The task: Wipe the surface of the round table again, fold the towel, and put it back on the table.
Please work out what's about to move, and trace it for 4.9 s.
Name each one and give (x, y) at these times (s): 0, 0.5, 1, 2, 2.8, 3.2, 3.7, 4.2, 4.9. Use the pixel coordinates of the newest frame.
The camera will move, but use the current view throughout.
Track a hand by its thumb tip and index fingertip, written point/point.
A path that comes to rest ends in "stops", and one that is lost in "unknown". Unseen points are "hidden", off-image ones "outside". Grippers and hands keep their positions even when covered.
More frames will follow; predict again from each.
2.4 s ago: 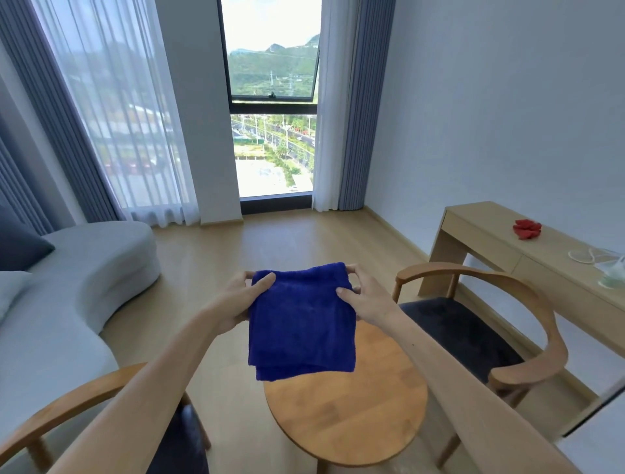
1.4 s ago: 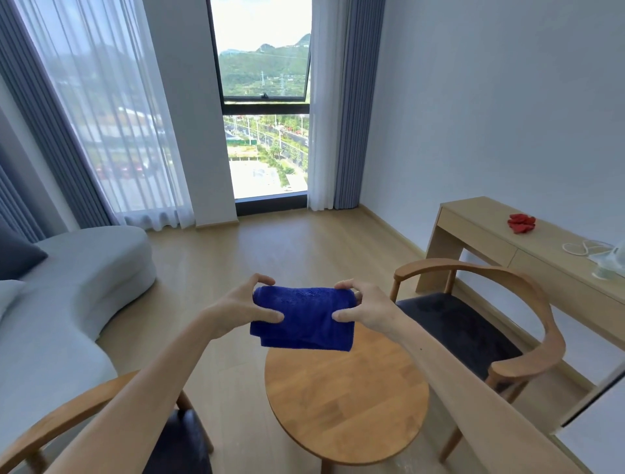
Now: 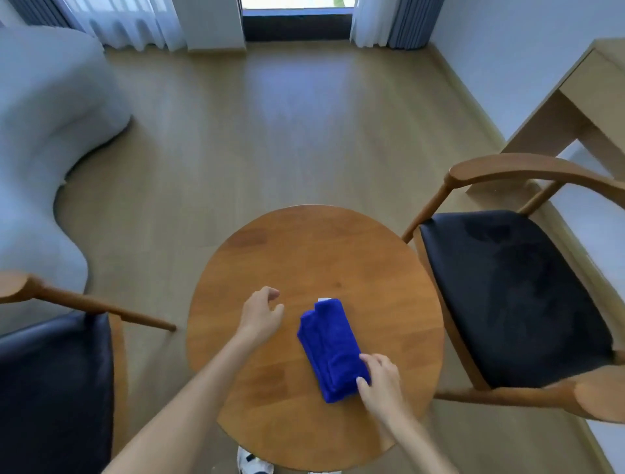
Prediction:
blue towel: (332, 350) (287, 363) (311, 284) (362, 250) (408, 327) (332, 367) (258, 349) (267, 357) (225, 376)
left hand: (280, 303)/(278, 292) (243, 310)/(239, 287) (241, 300)/(237, 279) (238, 304)/(236, 283) (239, 303)/(236, 284) (239, 302)/(235, 283) (234, 301)/(233, 282) (292, 353)/(283, 323) (246, 370)/(242, 339)
right hand: (359, 375)/(359, 353) (264, 381)/(260, 348) (288, 281)/(305, 257) (353, 249)/(360, 229) (393, 322)/(410, 306) (327, 386)/(317, 350) (229, 361)/(243, 325) (344, 336)/(353, 317) (345, 334)/(355, 316)

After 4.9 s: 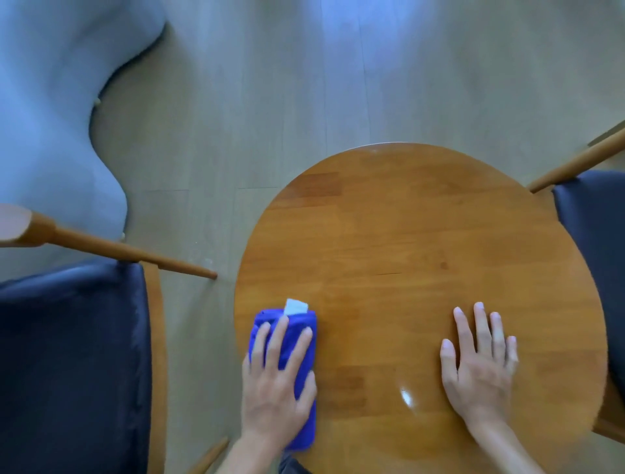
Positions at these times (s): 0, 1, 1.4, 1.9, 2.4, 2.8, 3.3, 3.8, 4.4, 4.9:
blue towel: (283, 376) (400, 442) (480, 452) (435, 429) (503, 247) (525, 234) (331, 205) (441, 273) (416, 349) (527, 337)
left hand: (310, 371)/(306, 328) (328, 355)/(322, 324) (330, 329)/(319, 297) (355, 315)/(339, 279) (375, 290)/(356, 256) (375, 288)/(355, 257) (372, 293)/(354, 261) (365, 288)/(357, 256) (349, 283)/(351, 257) (284, 292)/(273, 264)
right hand: (453, 340)/(463, 313) (360, 423)/(385, 383) (457, 448)/(450, 407) (406, 434)/(402, 392) (484, 225)/(518, 208) (506, 218)/(537, 199) (323, 217)/(308, 186) (418, 264)/(440, 235) (394, 342)/(419, 307) (508, 321)/(546, 305)

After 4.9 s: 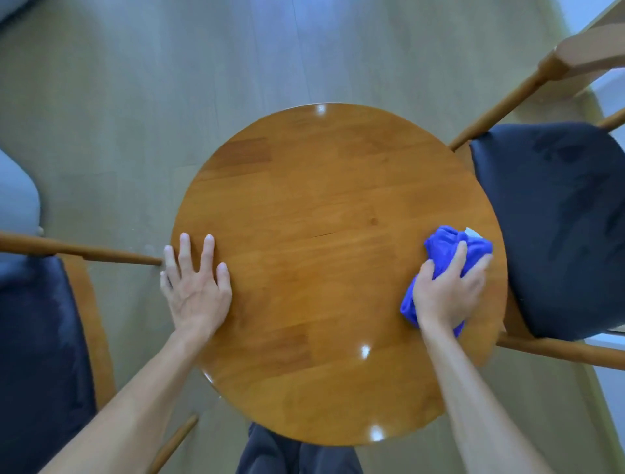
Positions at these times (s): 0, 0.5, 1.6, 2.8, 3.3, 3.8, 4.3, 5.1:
blue towel: (445, 277) (308, 355) (351, 347) hidden hidden hidden outside (350, 279)
left hand: (222, 265)/(207, 238) (248, 292)/(248, 272) (333, 318)/(326, 314) unknown
right hand: (430, 266)/(459, 247) (326, 367)/(336, 330) (370, 313)/(361, 302) unknown

